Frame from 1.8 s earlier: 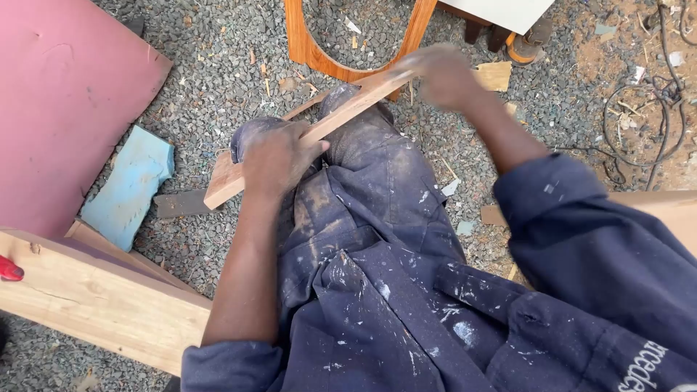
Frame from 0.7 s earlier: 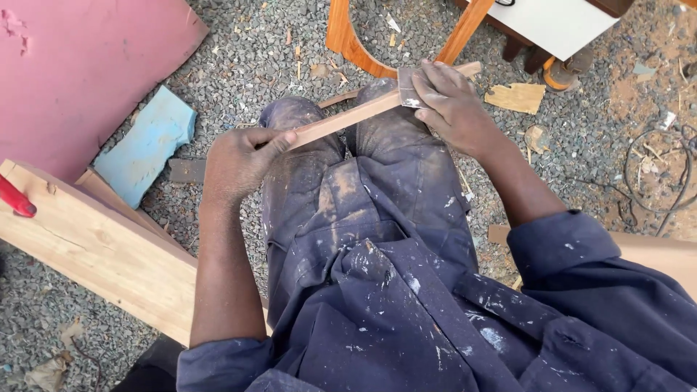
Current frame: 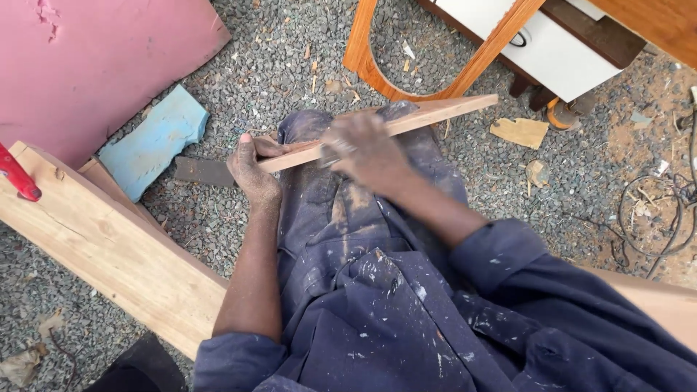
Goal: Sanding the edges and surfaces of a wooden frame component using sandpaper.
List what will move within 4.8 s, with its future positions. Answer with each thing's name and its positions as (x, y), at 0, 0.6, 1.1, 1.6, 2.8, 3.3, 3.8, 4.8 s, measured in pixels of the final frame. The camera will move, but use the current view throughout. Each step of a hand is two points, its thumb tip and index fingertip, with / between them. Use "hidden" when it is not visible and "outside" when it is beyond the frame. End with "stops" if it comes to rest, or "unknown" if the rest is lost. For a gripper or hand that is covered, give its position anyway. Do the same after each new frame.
pale wooden frame piece: (394, 126) (321, 147) (384, 122) (385, 124) (376, 127) (368, 126) (397, 115) (399, 117)
folded grey sandpaper: (332, 150) (341, 146) (307, 136) (314, 137) (303, 153) (395, 104) (496, 88) (459, 85)
left hand: (243, 137)/(273, 154) (236, 140)/(265, 154) (237, 140)/(264, 156) (239, 143)/(262, 155) (249, 135)/(262, 150) (340, 118)/(323, 132) (389, 102)/(356, 139) (393, 104)/(363, 139)
right hand: (333, 164)/(324, 136) (340, 166)/(323, 109) (298, 154)/(298, 109) (310, 149)/(311, 105) (286, 190)/(279, 131) (391, 112)/(395, 84) (494, 79)/(475, 79) (466, 78)/(488, 66)

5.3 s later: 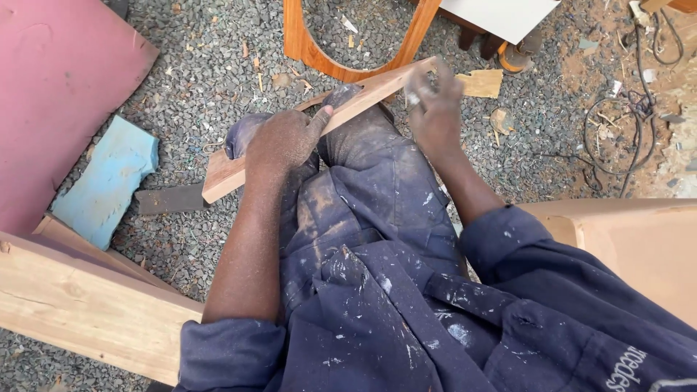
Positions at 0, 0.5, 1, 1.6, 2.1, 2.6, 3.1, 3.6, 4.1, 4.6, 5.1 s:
pale wooden frame piece: (338, 115) (342, 116) (343, 116) (345, 114) (336, 123) (295, 142) (322, 132) (292, 150) (285, 142) (295, 145) (278, 159)
folded grey sandpaper: (414, 91) (386, 110) (390, 109) (393, 100) (396, 90) (365, 113) (263, 166) (356, 99) (323, 109) (321, 135) (417, 71)
left hand: (326, 107)/(306, 144) (328, 112)/(307, 147) (334, 122)/(305, 149) (335, 123)/(308, 148) (319, 106)/(311, 113) (172, 169)/(205, 173) (200, 190)/(215, 172) (191, 195)/(213, 178) (169, 176)/(188, 171) (270, 140)/(264, 158) (348, 124)/(347, 119)
right hand: (420, 105)/(416, 72) (394, 116)/(388, 103) (397, 115)/(384, 97) (406, 116)/(395, 98) (387, 96)/(408, 65) (358, 134)/(356, 85) (260, 186)/(235, 156) (354, 117)/(357, 65) (312, 152)/(314, 104) (329, 145)/(304, 118) (399, 90)/(426, 36)

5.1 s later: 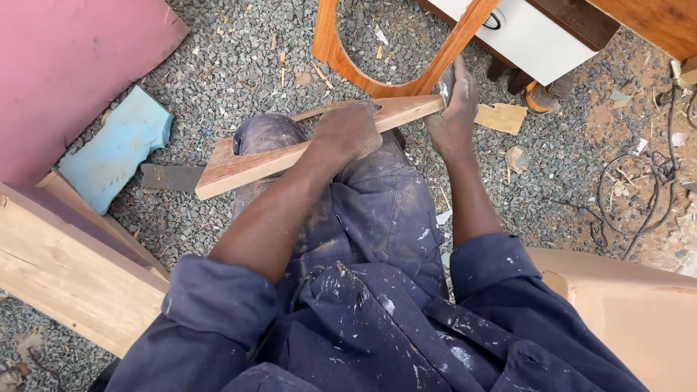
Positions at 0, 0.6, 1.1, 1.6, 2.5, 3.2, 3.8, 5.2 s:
pale wooden frame piece: (294, 155) (319, 99) (304, 107) (315, 145) (314, 152) (359, 129) (318, 142) (331, 153)
folded grey sandpaper: (445, 89) (424, 72) (377, 89) (352, 137) (356, 142) (292, 164) (372, 132) (239, 194)
left hand: (368, 131)/(368, 125) (277, 131)/(301, 105) (282, 140)/(285, 119) (308, 158)/(304, 139) (287, 140)/(284, 153) (293, 131)/(283, 147) (277, 146)/(288, 143) (283, 166)/(287, 155)
right hand: (424, 105)/(460, 57) (377, 102)/(407, 36) (348, 113)/(372, 56) (332, 144)/(341, 96) (362, 147)/(330, 122) (285, 192)/(272, 129) (337, 157)/(363, 99) (222, 187)/(227, 167)

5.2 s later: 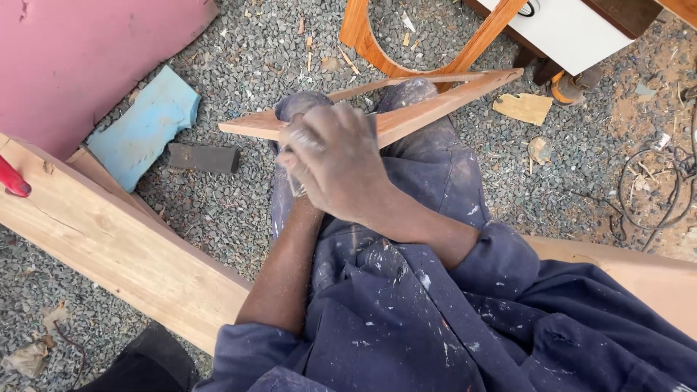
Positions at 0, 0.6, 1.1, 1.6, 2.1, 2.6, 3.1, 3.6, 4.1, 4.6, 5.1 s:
pale wooden frame piece: (388, 127) (366, 138) (355, 127) (367, 117) (366, 123) (366, 119) (370, 116) (372, 120) stops
folded grey sandpaper: (296, 163) (390, 131) (379, 119) (407, 105) (417, 99) (406, 87) (433, 86) (426, 128) (431, 143) (389, 156) (393, 160)
left hand: (339, 138)/(341, 128) (350, 130)/(339, 135) (333, 111)/(333, 129) (330, 111)/(329, 129) (339, 114)/(332, 132) (337, 113)/(329, 129) (337, 114)/(331, 121) (365, 129)/(343, 119) (355, 138)/(348, 119) stops
right hand: (282, 155)/(284, 136) (391, 108)/(345, 81) (401, 96)/(388, 93) (426, 80)/(411, 77) (428, 79)/(414, 73) (412, 62)/(413, 34) (449, 76)/(453, 82) (425, 128)/(435, 111) (428, 114)/(437, 122) (377, 122)/(390, 132) (386, 123)/(401, 132)

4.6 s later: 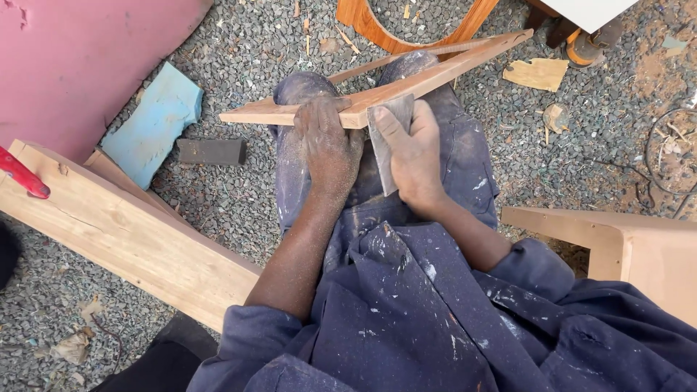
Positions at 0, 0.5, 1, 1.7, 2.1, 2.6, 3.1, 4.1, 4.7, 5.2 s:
pale wooden frame piece: (372, 100) (371, 104) (373, 102) (363, 106) (387, 97) (365, 103) (352, 106) (355, 106) (368, 97) (368, 102)
folded grey sandpaper: (389, 139) (394, 143) (447, 97) (385, 111) (365, 121) (413, 93) (372, 112) (369, 121) (380, 115) (417, 82)
right hand: (374, 105)/(388, 114) (383, 105)/(400, 113) (441, 95)/(457, 99) (379, 121)/(371, 96) (365, 137)/(354, 118) (408, 109)/(407, 83) (374, 132)/(368, 108) (367, 143)/(360, 116) (373, 141)/(374, 109) (417, 105)/(415, 82)

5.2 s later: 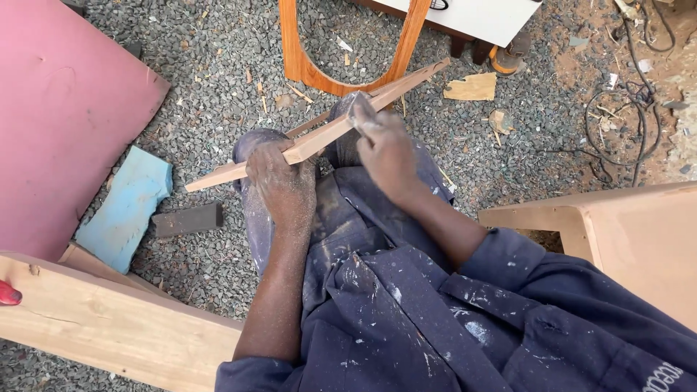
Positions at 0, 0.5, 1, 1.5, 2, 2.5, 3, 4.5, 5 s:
pale wooden frame piece: (321, 137) (308, 146) (318, 141) (317, 143) (310, 151) (295, 161) (319, 145) (308, 146) (305, 148)
folded grey sandpaper: (360, 112) (335, 124) (355, 112) (361, 116) (329, 132) (307, 151) (365, 104) (342, 133) (346, 116)
left hand: (316, 150)/(293, 148) (320, 154)/(273, 143) (309, 155)/(264, 137) (319, 154)/(265, 132) (317, 157)/(295, 155) (313, 157)/(287, 159) (316, 162)/(290, 156) (296, 162)/(283, 156) (293, 165)/(284, 160)
right hand: (365, 132)/(359, 113) (350, 134)/(315, 120) (379, 121)/(346, 100) (379, 132)/(348, 105) (348, 151)/(315, 130) (328, 169)/(282, 140) (365, 125)/(359, 82) (337, 151)/(325, 104) (331, 140)/(349, 72)

